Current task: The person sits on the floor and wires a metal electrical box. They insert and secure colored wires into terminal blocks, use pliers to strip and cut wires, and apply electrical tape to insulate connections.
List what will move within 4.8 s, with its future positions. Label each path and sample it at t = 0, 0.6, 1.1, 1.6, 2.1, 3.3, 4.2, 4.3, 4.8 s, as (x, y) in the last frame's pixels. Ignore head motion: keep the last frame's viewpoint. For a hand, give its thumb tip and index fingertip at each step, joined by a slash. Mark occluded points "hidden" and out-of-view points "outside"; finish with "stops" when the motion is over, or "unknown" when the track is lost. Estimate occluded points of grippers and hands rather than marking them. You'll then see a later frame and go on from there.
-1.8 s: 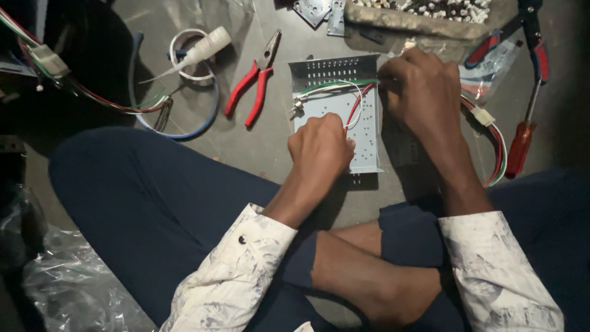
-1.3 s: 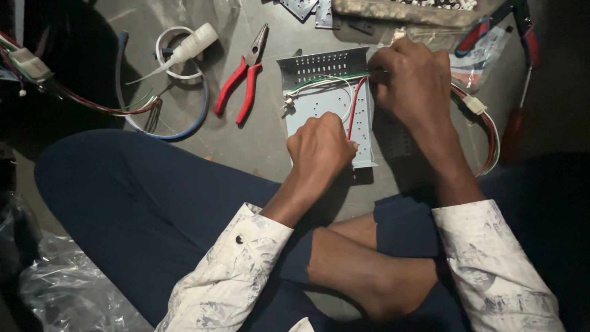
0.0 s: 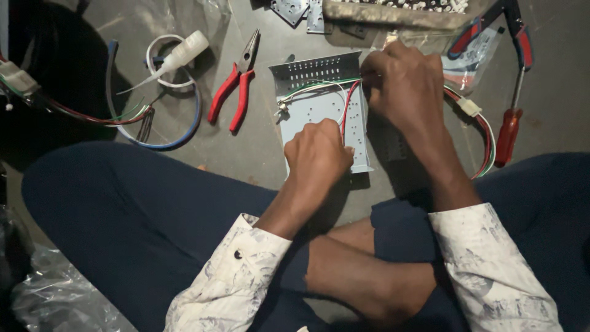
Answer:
gray perforated metal enclosure: (322, 114) (322, 113) (323, 114) (334, 121) stops
red, green and white wire harness with connector: (378, 78) (377, 80) (378, 79) (376, 79) (380, 74) (392, 60) (400, 67) (402, 66) (393, 67)
black electrical tape roll: hidden hidden hidden hidden hidden outside (495, 141) (482, 132) (422, 91)
left hand: (348, 150)/(333, 139) (343, 149)/(334, 140) (354, 156)/(334, 141) (324, 86)/(314, 80) (351, 86)/(359, 73) (352, 62)/(353, 54) (364, 67)/(364, 63) stops
right hand: (375, 87)/(369, 71) (378, 88)/(370, 70) (378, 88)/(371, 71) (376, 89)/(370, 73) (378, 87)/(374, 71) (572, 227)/outside outside outside (452, 97)/(428, 99)

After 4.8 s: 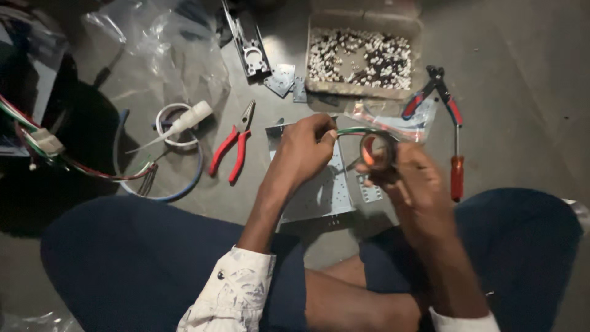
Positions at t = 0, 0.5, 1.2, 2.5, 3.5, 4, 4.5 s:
red, green and white wire harness with connector: (355, 131) (355, 133) (360, 134) (368, 142) (372, 143) (376, 145) (371, 146)
black electrical tape roll: (378, 150) (343, 154) (345, 156) (362, 164) (378, 146) (356, 142) (376, 141)
left hand: (332, 132)/(332, 126) (327, 135)/(328, 128) (340, 139)/(338, 132) (342, 149)/(334, 146) (346, 149)/(340, 148) (353, 149)/(344, 152) (356, 157)/(347, 153)
right hand: (401, 155)/(384, 156) (355, 165)/(342, 165) (346, 164)/(342, 160) (376, 164)/(364, 173) (411, 139)/(380, 139) (365, 163)/(376, 155) (407, 139)/(392, 133)

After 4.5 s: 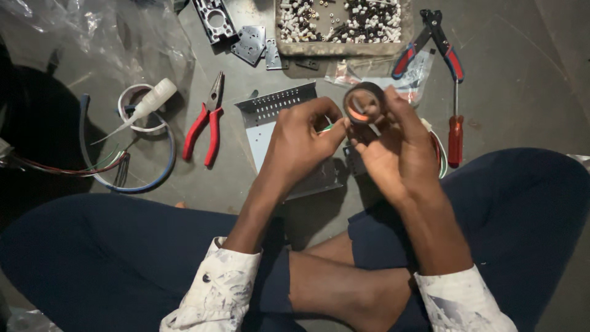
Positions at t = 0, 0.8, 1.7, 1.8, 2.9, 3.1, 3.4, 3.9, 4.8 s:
red, green and white wire harness with connector: (360, 109) (365, 113) (373, 110) (374, 107) (368, 108) (372, 110) (367, 102) (379, 106) (359, 111)
black electrical tape roll: (364, 102) (352, 94) (358, 138) hidden hidden hidden hidden (479, 76) (438, 100)
left hand: (344, 123)/(335, 119) (351, 124)/(343, 115) (354, 121)/(355, 130) (353, 120)/(344, 123) (350, 110)/(341, 108) (356, 116)/(347, 115) (354, 111)/(349, 106) (360, 119)/(353, 123) (343, 119)/(336, 118)
right hand: (398, 97)/(382, 92) (374, 107)/(368, 95) (373, 128)/(361, 134) (368, 122)/(362, 130) (353, 125)/(352, 123) (354, 131)/(358, 129) (311, 199)/(323, 195) (460, 59)/(480, 38) (366, 121)/(360, 105)

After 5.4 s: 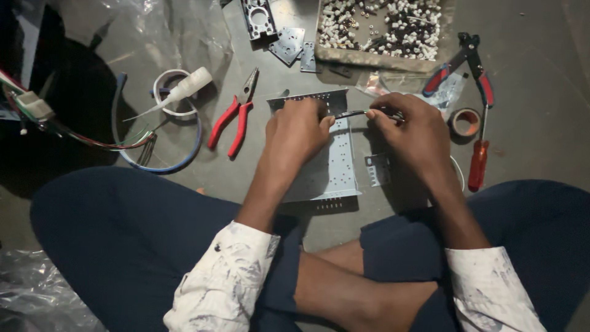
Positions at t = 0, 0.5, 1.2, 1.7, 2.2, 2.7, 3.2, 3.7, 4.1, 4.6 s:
left hand: (330, 121)/(322, 117) (317, 119)/(317, 121) (319, 119)/(322, 124) (321, 121)/(322, 125) (326, 121)/(324, 124) (320, 123)/(322, 123) (321, 122)/(321, 124) (324, 124)/(322, 123) (327, 126)/(323, 124) (319, 125)/(321, 124)
right hand: (371, 114)/(377, 103) (419, 102)/(415, 84) (413, 102)/(410, 73) (408, 91)/(407, 79) (408, 99)/(406, 72) (407, 92)/(411, 75) (402, 102)/(402, 76) (407, 85)/(409, 75) (403, 87)/(410, 78) (411, 95)/(406, 80)

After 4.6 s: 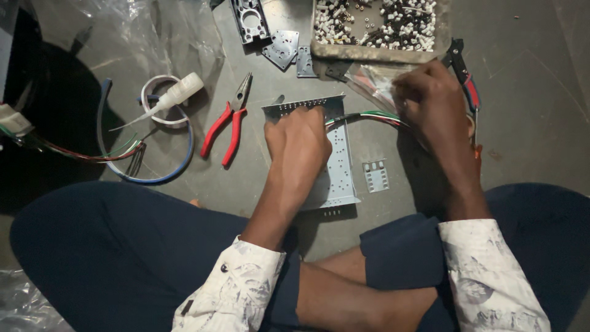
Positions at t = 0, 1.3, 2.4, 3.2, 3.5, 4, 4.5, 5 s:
gray perforated metal enclosure: (313, 154) (313, 154) (313, 154) (313, 162) (315, 170) (326, 178) (321, 172) (325, 182)
red, green and white wire harness with connector: (368, 114) (362, 114) (362, 115) (365, 117) (360, 124) (373, 125) stops
thin white cable tie: (395, 87) (356, 123) (358, 124) (349, 126) (346, 140) (359, 143) stops
left hand: (313, 127)/(315, 127) (320, 120)/(318, 115) (319, 117)/(319, 114) (308, 110)/(311, 105) (328, 118)/(316, 107) (321, 105)/(336, 109) (342, 108)/(352, 105) (335, 122)/(341, 112)
right hand: (406, 95)/(400, 80) (359, 126)/(364, 120) (360, 128)/(364, 122) (355, 140)/(357, 129) (350, 147)/(357, 139) (359, 145)/(366, 144) stops

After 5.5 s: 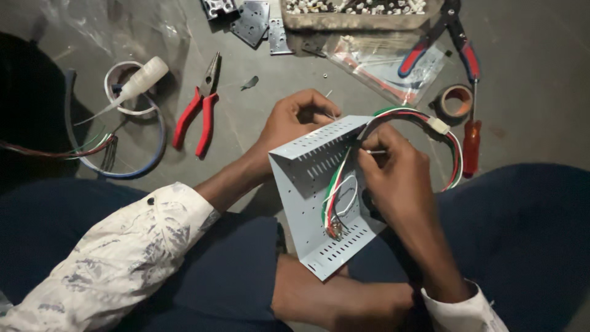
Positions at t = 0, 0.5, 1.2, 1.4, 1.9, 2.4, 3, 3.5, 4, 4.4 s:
thin white cable tie: (367, 151) (364, 151) (360, 151) (359, 151) (358, 154) (357, 155) (357, 155) (358, 153) (363, 157) (367, 164)
left hand: (336, 128)/(335, 116) (338, 124)/(338, 120) (336, 139)/(342, 132) (334, 142)/(338, 135) (332, 144)/(338, 137) (333, 143)/(342, 138) (335, 131)/(341, 126) (325, 97)/(342, 125) (338, 126)/(340, 131) (339, 127)/(346, 131)
right hand: (362, 154)/(369, 151) (363, 154)/(368, 148) (360, 156)/(367, 151) (359, 156)/(366, 151) (357, 157)/(364, 152) (359, 158)/(365, 155) (360, 159)/(365, 154) (359, 158)/(367, 155) (362, 161)/(372, 161) (368, 172)/(377, 167)

